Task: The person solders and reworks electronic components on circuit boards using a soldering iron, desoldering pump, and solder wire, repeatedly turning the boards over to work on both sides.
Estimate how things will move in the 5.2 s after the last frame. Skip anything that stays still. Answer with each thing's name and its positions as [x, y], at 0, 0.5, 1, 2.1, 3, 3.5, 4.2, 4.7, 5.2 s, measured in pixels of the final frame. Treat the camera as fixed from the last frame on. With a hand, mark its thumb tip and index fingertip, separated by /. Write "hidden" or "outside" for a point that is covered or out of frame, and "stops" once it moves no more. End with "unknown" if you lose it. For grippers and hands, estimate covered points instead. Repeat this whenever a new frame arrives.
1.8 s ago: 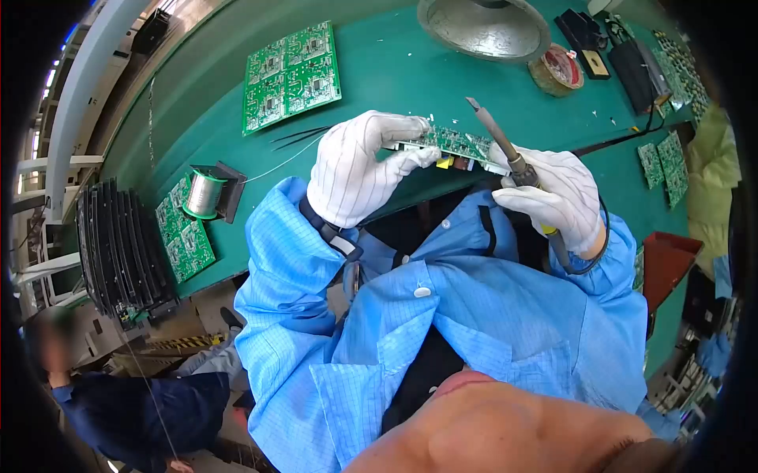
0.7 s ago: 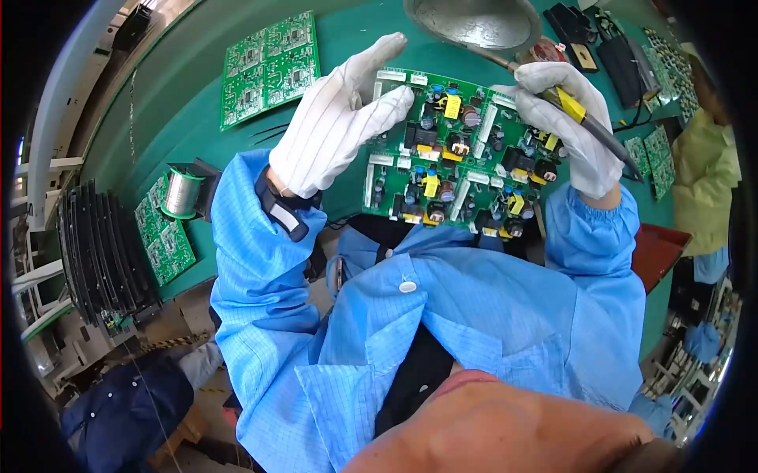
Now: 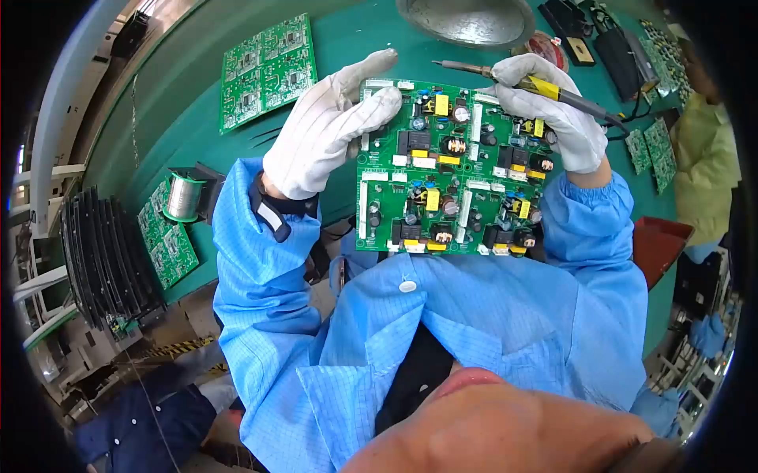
green circuit board panel with components: [456, 169] [457, 93] [462, 103] [432, 101] [434, 98] [432, 99] [441, 97] [451, 110] [468, 130]
soldering iron with yellow and grey handle: [535, 86] [573, 111] [539, 128] [485, 111] [486, 103] [478, 106] [493, 104] [503, 139] [503, 172]
left hand: [395, 98]/[386, 64] [391, 94]/[384, 46] [416, 109]/[413, 75] [411, 109]/[413, 88] [418, 109]/[412, 83] [412, 110]/[411, 87] [418, 108]/[414, 86] [420, 139]/[427, 119] [425, 171]/[430, 152]
right hand: [524, 93]/[500, 78] [532, 103]/[525, 85] [492, 108]/[490, 82] [446, 105]/[442, 85] [451, 92]/[444, 74] [446, 89]/[437, 75] [454, 92]/[454, 72] [461, 127]/[465, 104] [463, 170]/[471, 147]

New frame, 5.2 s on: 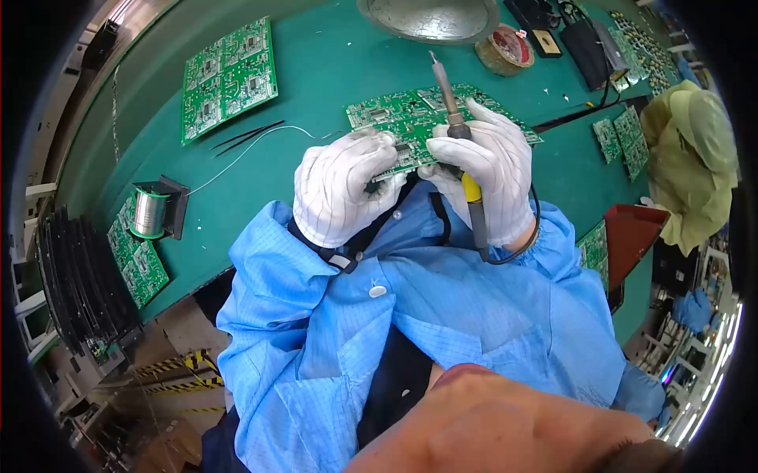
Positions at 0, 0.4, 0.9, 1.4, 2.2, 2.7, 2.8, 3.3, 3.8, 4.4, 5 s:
green circuit board panel with components: [429, 128] [416, 114] [403, 90] [393, 81] [406, 84] [411, 90] stops
soldering iron with yellow and grey handle: [467, 168] [469, 136] [462, 77] [448, 83] [521, 108] [519, 118] stops
left hand: [386, 172]/[389, 153] [379, 137]/[377, 118] [355, 99]/[357, 100] [339, 82]/[329, 74] [328, 52]/[320, 49] [342, 67]/[323, 65] stops
right hand: [425, 169]/[431, 145] [421, 134]/[433, 110] [406, 78]/[419, 46] [399, 59]/[402, 31] [471, 102]/[499, 83] [470, 112]/[492, 96] stops

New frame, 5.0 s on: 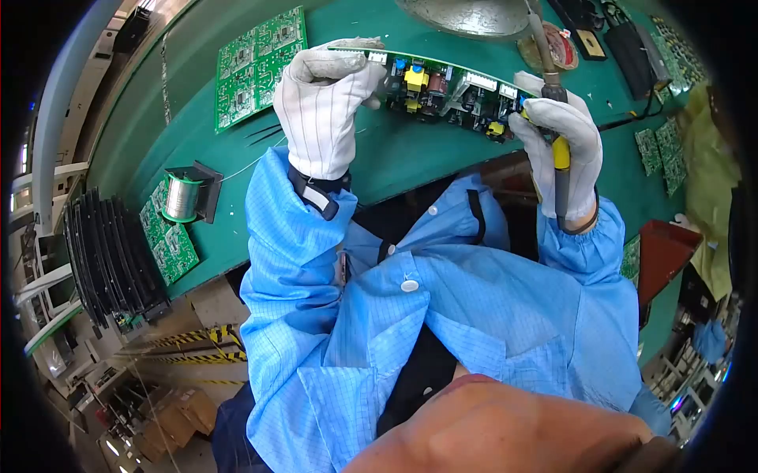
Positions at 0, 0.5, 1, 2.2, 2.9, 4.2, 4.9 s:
green circuit board panel with components: [448, 92] [447, 92] [447, 93] [400, 89] [418, 91] stops
soldering iron with yellow and grey handle: [559, 132] [559, 133] [559, 133] [447, 55] [448, 83] stops
black tweezers: [265, 132] [265, 132] [265, 132] [298, 83] hidden hidden hidden
left hand: [374, 66]/[354, 61] [374, 66]/[352, 63] [372, 68]/[350, 63] [278, 100]/[279, 87] [357, 77]/[352, 60] [345, 76]/[348, 59] [349, 76]/[350, 56]
right hand: [511, 121]/[530, 104] [510, 122]/[528, 105] [509, 121]/[529, 106] [392, 53]/[383, 17] [423, 70]/[396, 41] [443, 86]/[392, 50] [433, 78]/[388, 49]

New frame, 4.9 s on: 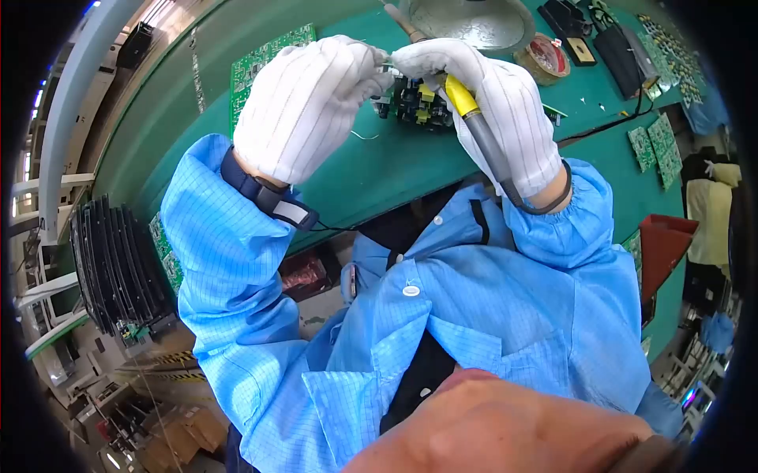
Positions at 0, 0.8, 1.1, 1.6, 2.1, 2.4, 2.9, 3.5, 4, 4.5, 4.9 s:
green circuit board panel with components: [429, 101] [469, 73] [465, 113] [448, 164] [443, 174] [446, 170] [498, 106] [473, 130] [472, 126] stops
soldering iron with yellow and grey handle: [458, 95] [579, 58] [559, 68] [504, 75] [494, 84] [492, 85] [596, 116] [478, 181] [476, 175] [495, 181] [511, 184]
left hand: [371, 85]/[372, 68] [337, 130]/[329, 126] [332, 138]/[328, 128] [328, 140]/[325, 131] [326, 144]/[324, 137] [331, 134]/[328, 125] [309, 143]/[298, 111] [400, 135]/[411, 137] [414, 142]/[411, 136] stops
right hand: [446, 87]/[410, 62] [505, 54]/[535, 11] [509, 73]/[506, 21] [472, 92]/[449, 60] [457, 108]/[437, 71] [462, 106]/[445, 70] [537, 103]/[553, 62] [465, 179]/[447, 157] [460, 179]/[450, 152] [470, 190]/[464, 161] [499, 183]/[485, 166]

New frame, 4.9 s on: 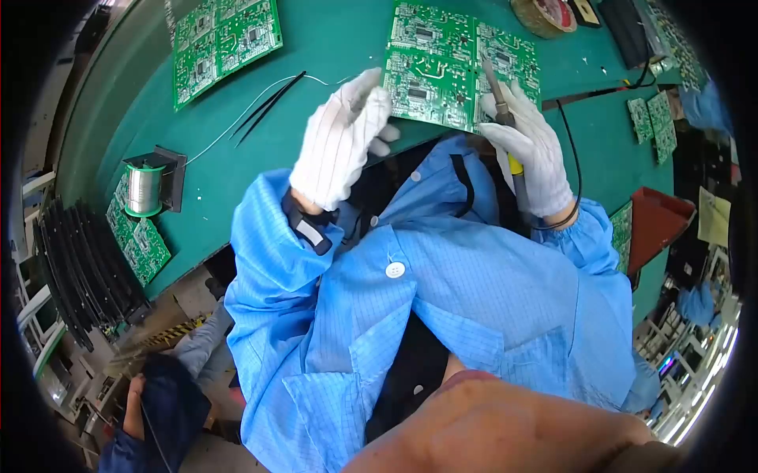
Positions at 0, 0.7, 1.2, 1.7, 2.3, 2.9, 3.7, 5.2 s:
green circuit board panel with components: [462, 71] [470, 55] [473, 68] [452, 66] [437, 82] [445, 85] [453, 87] [440, 88]
soldering iron with yellow and grey handle: [510, 144] [548, 139] [614, 90] [494, 45] [507, 59] [507, 72] [506, 83] [492, 82]
black tweezers: [269, 104] [244, 63] outside outside hidden hidden hidden hidden
left hand: [392, 92]/[387, 79] [246, 68]/[236, 61] [332, 22]/outside [340, 23]/outside [370, 64]/[351, 49] [377, 64]/[346, 42] [372, 65]/[359, 50] [381, 62]/[369, 48]
right hand: [494, 141]/[481, 121] [518, 126]/[521, 108] [566, 74]/[582, 55] [440, 46]/outside [444, 62]/[433, 4] [448, 64]/[435, 12] [471, 64]/[454, 20] [448, 75]/[438, 27]

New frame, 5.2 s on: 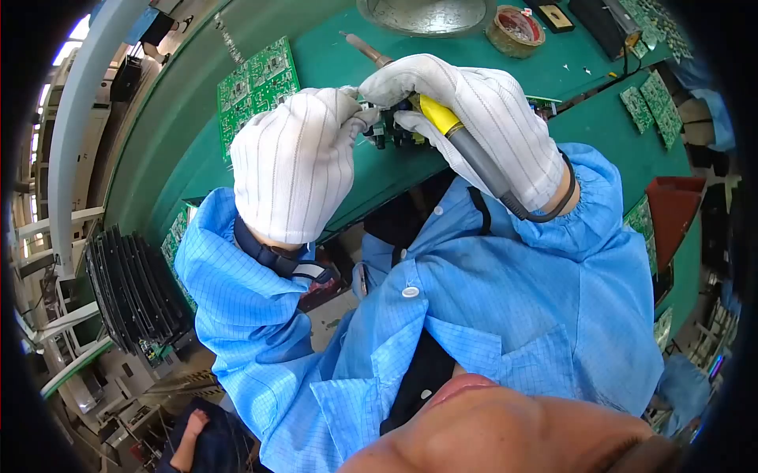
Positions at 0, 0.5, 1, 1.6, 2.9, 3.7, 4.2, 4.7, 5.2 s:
green circuit board panel with components: [403, 128] [401, 129] [402, 130] [400, 129] [402, 114] [408, 80] [431, 101] [427, 65] [412, 67]
soldering iron with yellow and grey handle: [438, 114] [438, 115] [438, 115] [439, 119] [442, 63] [483, 102] [449, 138] [481, 71] [475, 62]
black tweezers: hidden hidden hidden hidden hidden [330, 88] [352, 93] [380, 101] [396, 87]
left hand: [361, 118]/[351, 111] [361, 116]/[353, 111] [361, 118]/[352, 111] [361, 125]/[350, 112] [348, 66]/[329, 66] [331, 133]/[352, 115] [352, 91]/[343, 67] [373, 123]/[373, 104] [382, 115]/[381, 91]
right hand: [410, 117]/[388, 88] [410, 117]/[385, 88] [412, 120]/[387, 90] [418, 120]/[389, 92] [407, 77]/[385, 35] [457, 90]/[436, 79] [435, 144]/[414, 123] [449, 92]/[440, 56] [440, 78]/[440, 46]

